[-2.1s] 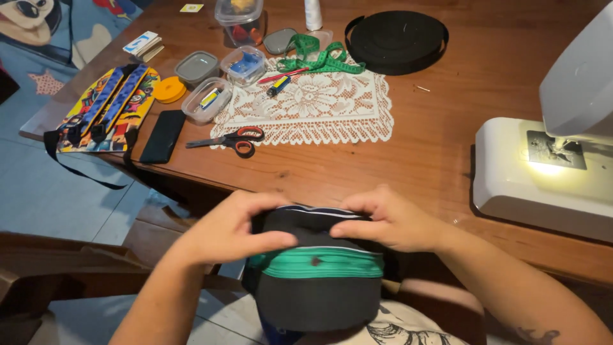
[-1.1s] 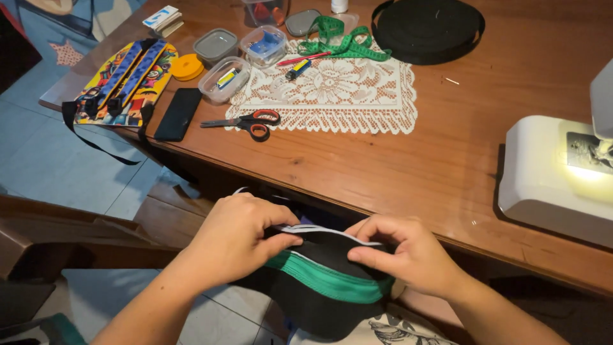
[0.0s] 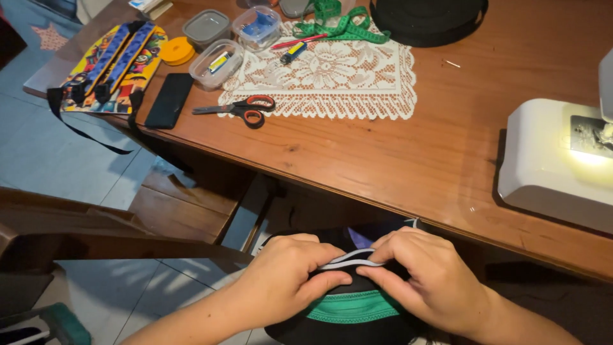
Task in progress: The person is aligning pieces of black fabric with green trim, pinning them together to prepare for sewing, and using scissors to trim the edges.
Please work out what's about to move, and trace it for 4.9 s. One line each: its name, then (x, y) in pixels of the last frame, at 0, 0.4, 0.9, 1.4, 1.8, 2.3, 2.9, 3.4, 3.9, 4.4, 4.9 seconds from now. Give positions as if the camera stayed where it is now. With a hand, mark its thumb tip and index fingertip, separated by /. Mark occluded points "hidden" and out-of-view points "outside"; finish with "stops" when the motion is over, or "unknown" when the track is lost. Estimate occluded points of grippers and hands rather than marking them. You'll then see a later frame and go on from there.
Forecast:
black fabric pieces with green zipper: (345, 299) (345, 292) (345, 280) (353, 278) (365, 268) (363, 240) (345, 250) (337, 267) (337, 269) (340, 272) (338, 274)
silver sewing pin: (453, 64) (453, 64) (453, 64) (453, 64) (453, 64) (449, 61) (410, 131) (359, 225) (366, 238) (360, 242) (364, 243)
left hand: (350, 280)/(348, 268) (354, 264)/(347, 262) (353, 256)/(338, 257) (350, 261)/(332, 264) (352, 248)/(330, 254) (333, 226)/(313, 233) (333, 221)/(303, 227) (349, 230)/(329, 237) (353, 235)/(324, 244) (355, 239)/(336, 248) (356, 243)/(355, 243)
right hand: (362, 272)/(372, 262) (363, 259)/(368, 245) (360, 249)/(360, 232) (360, 252)/(371, 251) (375, 201)/(375, 204) (454, 69)/(458, 63) (433, 71)/(434, 67) (368, 228)/(368, 224) (376, 239)/(375, 238) (367, 248)/(364, 242) (371, 246)/(370, 242)

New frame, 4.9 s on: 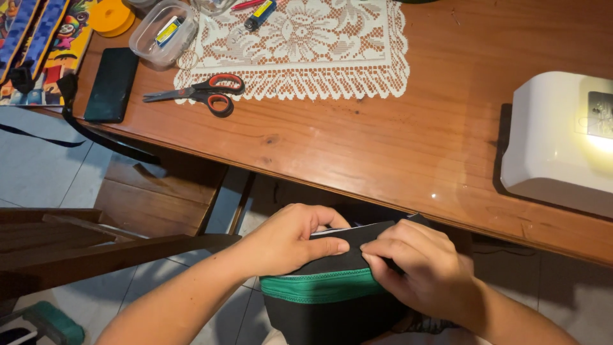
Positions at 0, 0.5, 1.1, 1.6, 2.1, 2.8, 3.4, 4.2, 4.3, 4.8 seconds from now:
black fabric pieces with green zipper: (331, 286) (332, 289) (338, 291) (339, 300) (342, 301) (345, 298) (347, 293) (351, 292) (352, 292) (356, 288)
silver sewing pin: (358, 249) (364, 254) (344, 261) hidden hidden hidden hidden hidden hidden hidden
left hand: (348, 247)/(346, 245) (349, 255)/(350, 252) (344, 254)/(350, 249) (319, 265)/(327, 256) (345, 266)/(352, 251) (345, 266)/(348, 260) (333, 270)/(355, 249) (349, 262)/(363, 248) (348, 258)/(361, 243) (348, 262)/(369, 247)
right hand: (366, 254)/(364, 249) (371, 254)/(375, 256) (375, 260)/(366, 235) (359, 258)/(354, 256) (354, 264)/(367, 261) (356, 270)/(364, 263) (361, 258)/(374, 258) (373, 263)/(385, 245) (375, 263)/(391, 250) (369, 258)/(384, 251)

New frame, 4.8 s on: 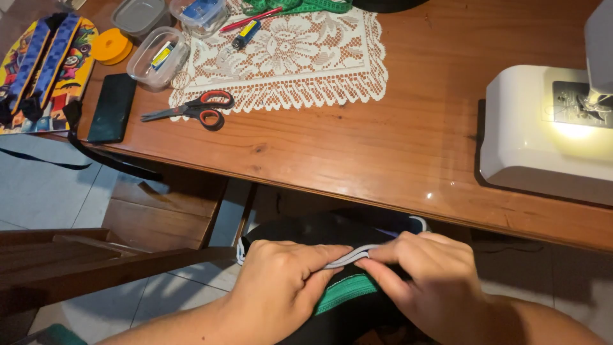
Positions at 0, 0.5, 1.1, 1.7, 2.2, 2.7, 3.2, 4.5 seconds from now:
black fabric pieces with green zipper: (345, 290) (346, 293) (346, 248) (339, 230) (340, 236) (342, 237) (340, 239) (321, 259)
silver sewing pin: (418, 31) (418, 31) (418, 31) (418, 31) (418, 31) (412, 28) (413, 22) (327, 226)
left hand: (334, 265)/(355, 250) (347, 261)/(344, 256) (313, 220)/(320, 219) (307, 214)/(314, 210) (310, 218)/(315, 218) (312, 218)/(316, 220) (312, 218)/(318, 219) (328, 222)/(331, 223)
right hand: (357, 260)/(371, 253) (353, 257)/(355, 253) outside (415, 24)/(431, 28) (417, 28)/(425, 31) (419, 26)/(419, 29) (422, 21)/(420, 26) (342, 236)/(345, 229)

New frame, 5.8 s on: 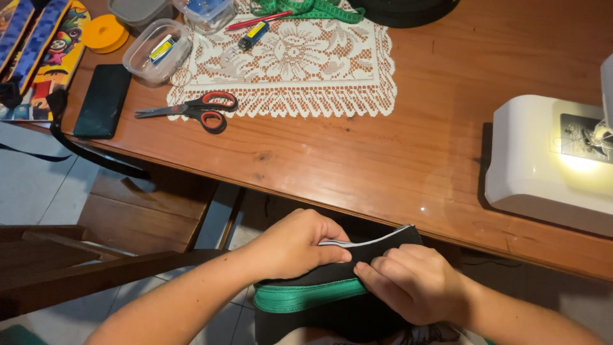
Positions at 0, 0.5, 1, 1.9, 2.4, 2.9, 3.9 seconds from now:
black fabric pieces with green zipper: (330, 289) (329, 299) (341, 306) (361, 303) (359, 296) (342, 300) (353, 296)
left hand: (349, 256)/(347, 255) (352, 273)/(347, 271) (347, 291)/(353, 283) (338, 266)/(351, 260) (319, 283)/(336, 261) (342, 272)/(337, 267) (361, 274)/(355, 265)
right hand: (364, 276)/(370, 278) (369, 278)/(372, 279) (369, 298)/(374, 301) (389, 283)/(389, 276) (377, 261)/(369, 256) (353, 274)/(362, 263) (366, 271)/(379, 251)

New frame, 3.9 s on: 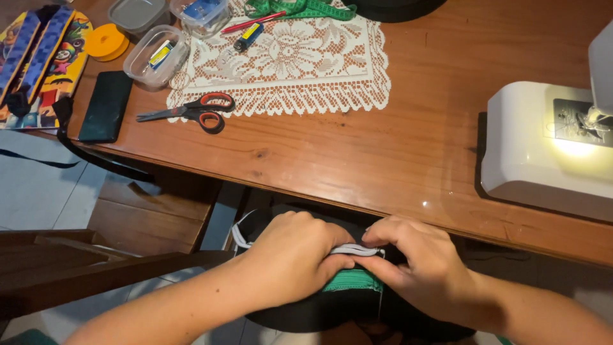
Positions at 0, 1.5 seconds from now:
black fabric pieces with green zipper: (345, 284) (350, 268)
left hand: (353, 263)/(348, 255) (342, 240)/(340, 240)
right hand: (357, 259)/(369, 239) (378, 159)/(375, 161)

